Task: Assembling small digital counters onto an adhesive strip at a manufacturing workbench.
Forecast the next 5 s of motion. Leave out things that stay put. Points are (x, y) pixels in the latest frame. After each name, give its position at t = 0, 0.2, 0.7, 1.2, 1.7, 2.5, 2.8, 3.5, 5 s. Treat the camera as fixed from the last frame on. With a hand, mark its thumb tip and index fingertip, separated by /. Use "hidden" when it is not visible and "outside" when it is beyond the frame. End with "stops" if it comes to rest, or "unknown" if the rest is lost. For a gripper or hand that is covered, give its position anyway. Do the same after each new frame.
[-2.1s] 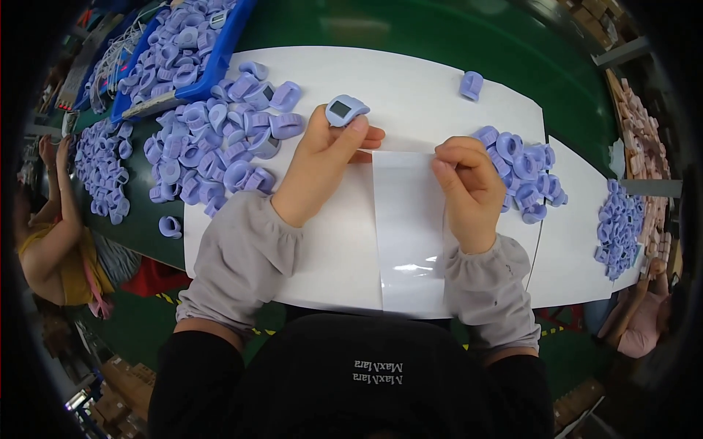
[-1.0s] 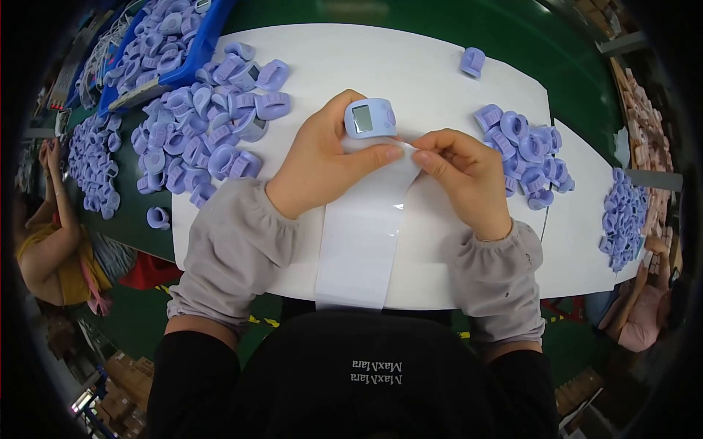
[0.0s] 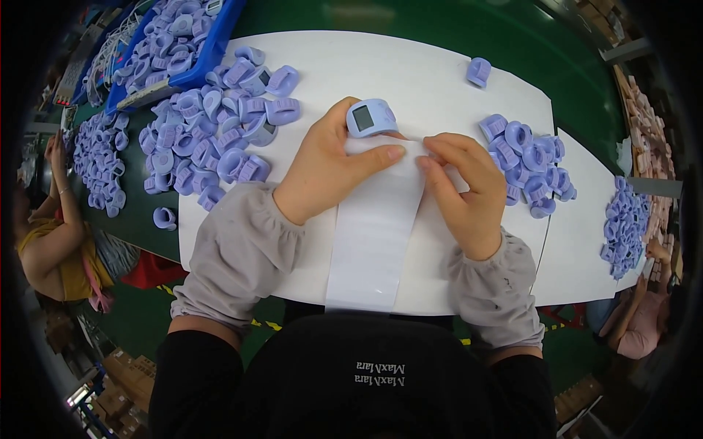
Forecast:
lavender digital finger counter: (370, 117) (378, 124) (379, 123) (378, 123) (379, 137) (420, 155) (419, 158) (418, 156) (427, 158)
glossy white adhesive film strip: (372, 226) (374, 229) (375, 228) (377, 241) stops
left hand: (401, 152)/(384, 127) (404, 156)/(388, 134) (405, 153)/(389, 132) (393, 145)/(382, 125) (399, 143)/(384, 149) (406, 171)/(416, 135) (404, 176)/(421, 143) (405, 176)/(416, 139) (407, 177)/(421, 152)
right hand: (427, 165)/(427, 146) (423, 167)/(426, 150) (426, 163)/(426, 147) (430, 196)/(435, 189) (426, 195)/(429, 189) (432, 182)/(438, 173) (431, 179)/(437, 173) (430, 173)/(434, 167) (422, 187)/(429, 125)

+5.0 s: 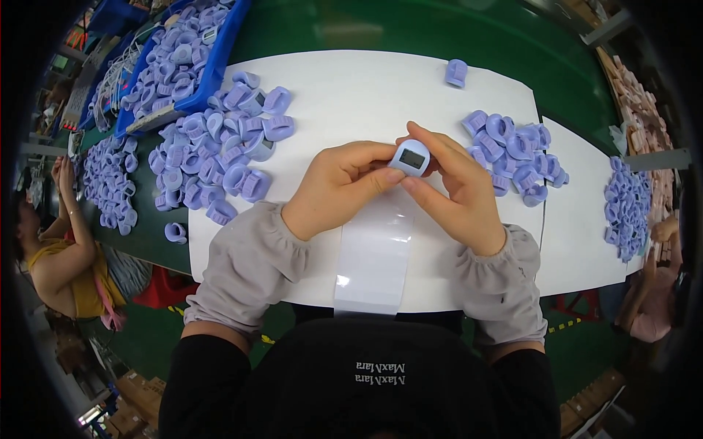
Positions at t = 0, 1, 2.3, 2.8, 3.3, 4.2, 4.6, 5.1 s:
lavender digital finger counter: (279, 127) (382, 148) (370, 119) (356, 116) (353, 118) (376, 129) (399, 151) (398, 151)
glossy white adhesive film strip: (375, 244) (375, 244) (377, 230) (370, 227) (369, 227) (371, 234) stops
left hand: (395, 178)/(406, 153) (360, 145)/(363, 135) (364, 143)/(369, 125) (377, 146)/(364, 123) (378, 149)/(361, 124) (369, 144)/(365, 121) (389, 173)/(393, 153) (391, 173)/(395, 152)
right hand: (410, 185)/(409, 127) (391, 170)/(387, 122) (410, 176)/(409, 148) (399, 170)/(400, 151) (401, 166)/(398, 156) (414, 169)/(417, 160) stops

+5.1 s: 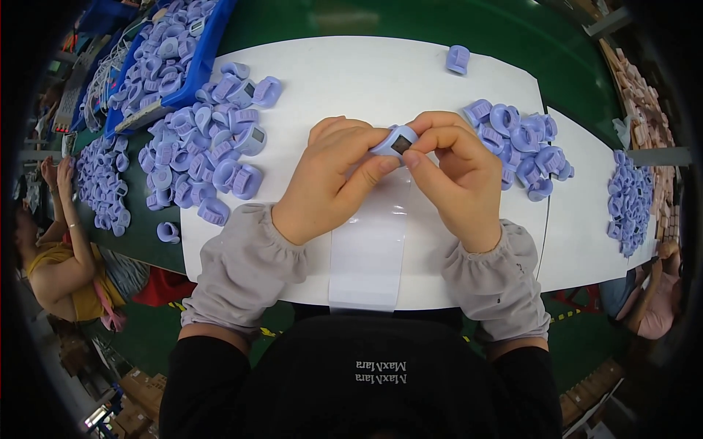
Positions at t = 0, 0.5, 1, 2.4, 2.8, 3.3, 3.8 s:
lavender digital finger counter: (268, 91) (268, 91) (268, 91) (394, 141) (367, 111) (351, 107) (354, 108)
left hand: (389, 165)/(393, 144) (390, 166)/(392, 143) (391, 172)/(397, 147) (384, 158)/(405, 147) (362, 134)/(381, 118) (370, 139)/(367, 110) (376, 145)/(372, 113)
right hand: (410, 160)/(412, 151) (409, 160)/(415, 151) (409, 150)/(404, 127) (407, 168)/(393, 114) (394, 156)/(390, 123) (403, 151)/(404, 134) (399, 152)/(398, 137)

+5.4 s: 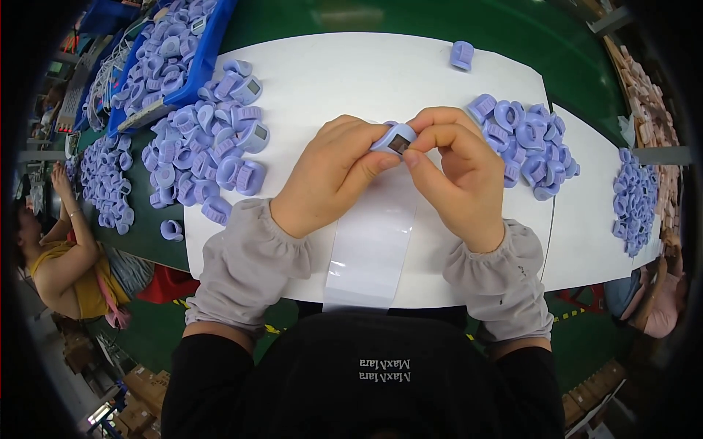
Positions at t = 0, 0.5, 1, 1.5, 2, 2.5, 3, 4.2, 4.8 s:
lavender digital finger counter: (395, 140) (398, 141) (453, 149) (546, 161) (546, 161) (546, 161) (546, 161) hidden hidden
lavender digital finger counter: (254, 136) (254, 136) (254, 136) (269, 121) (390, 134) (370, 113) (347, 98) (322, 90) (341, 101)
glossy white adhesive film strip: (372, 226) (372, 226) (372, 226) (372, 226) (372, 226) (365, 220) (376, 192) (524, 32) (618, 106)
left hand: (393, 164)/(393, 140) (391, 165)/(394, 141) (371, 155)/(362, 131) (282, 131)/(267, 122) (383, 153)/(396, 140) (366, 135)/(375, 115) (378, 155)/(357, 101) (348, 119)/(340, 91) (352, 119)/(357, 103)
right hand: (409, 158)/(413, 152) (409, 157)/(414, 145) (449, 154)/(454, 125) (472, 135)/(476, 96) (405, 162)/(395, 101) (419, 152)/(413, 121) (448, 115)/(444, 110) (595, 43)/(591, 39) (584, 84)/(594, 74)

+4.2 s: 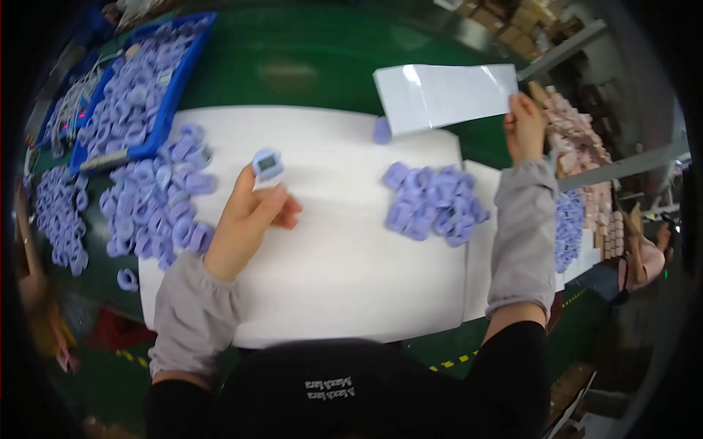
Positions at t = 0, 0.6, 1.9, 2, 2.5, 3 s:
lavender digital finger counter: (267, 165) (282, 174) (303, 204) (307, 198) (307, 191) (288, 178)
glossy white adhesive film strip: (448, 97) (536, 148) (539, 166) stops
left hand: (287, 192)/(281, 163) (290, 190)/(294, 173) (304, 198)/(290, 201) (311, 204)/(300, 201) (308, 208)/(308, 189) (300, 206)/(305, 190)
right hand: (515, 98)/(512, 94) (503, 134)/(515, 123) (461, 172)/(456, 134) (408, 218)/(395, 178) (320, 249)/(307, 217) (327, 254)/(315, 236)

